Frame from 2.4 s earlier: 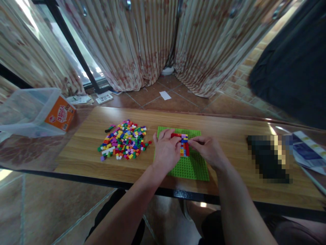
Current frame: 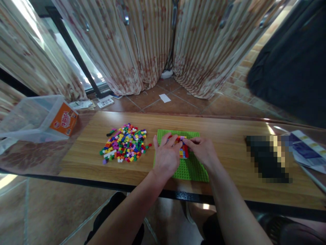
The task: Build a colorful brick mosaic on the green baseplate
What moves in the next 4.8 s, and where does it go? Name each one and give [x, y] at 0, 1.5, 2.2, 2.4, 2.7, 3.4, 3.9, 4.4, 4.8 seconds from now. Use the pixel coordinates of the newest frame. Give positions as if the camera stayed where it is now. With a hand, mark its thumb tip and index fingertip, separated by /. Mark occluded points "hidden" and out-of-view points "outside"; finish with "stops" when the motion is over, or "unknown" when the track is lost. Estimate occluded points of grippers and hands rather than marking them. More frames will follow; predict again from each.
small red brick: [150, 144] hidden [176, 138] [177, 139] [192, 136] [184, 143] stops
left hand: [178, 148]/[183, 145] [155, 141]/[158, 144] [174, 140]/[178, 134] [175, 140]/[178, 134] [165, 136]/[169, 132] [166, 139]/[170, 135] [166, 139]/[170, 136] [166, 139]/[170, 136] [145, 135]/[150, 132]
right hand: [183, 138]/[184, 145] [190, 137]/[189, 144] [180, 140]/[176, 139] [180, 140]/[177, 140] [194, 136]/[192, 136] [184, 145]/[183, 145] [184, 144]/[184, 144] [187, 140]/[187, 143] [195, 134]/[196, 138]

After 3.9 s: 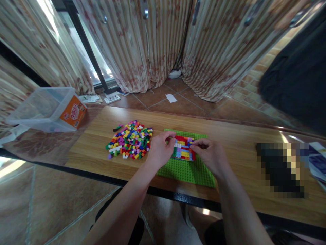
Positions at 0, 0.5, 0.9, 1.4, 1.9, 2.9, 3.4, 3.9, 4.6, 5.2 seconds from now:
small green brick: [154, 145] [154, 145] [154, 145] [154, 144] [176, 141] [174, 140] [174, 140] [175, 143] [176, 143] hidden
left hand: [173, 139]/[177, 136] [172, 139]/[177, 137] [151, 133]/[156, 130] [151, 144]/[156, 146] [174, 143]/[178, 143] [184, 148]/[182, 137] [174, 142]/[175, 139] stops
right hand: [191, 146]/[190, 146] [195, 142]/[194, 145] [204, 136]/[204, 141] [203, 137]/[202, 141] [190, 141]/[186, 140] [183, 146]/[177, 145] [193, 138]/[190, 137] [191, 139]/[186, 138] [189, 139]/[186, 138] [189, 136]/[186, 132]

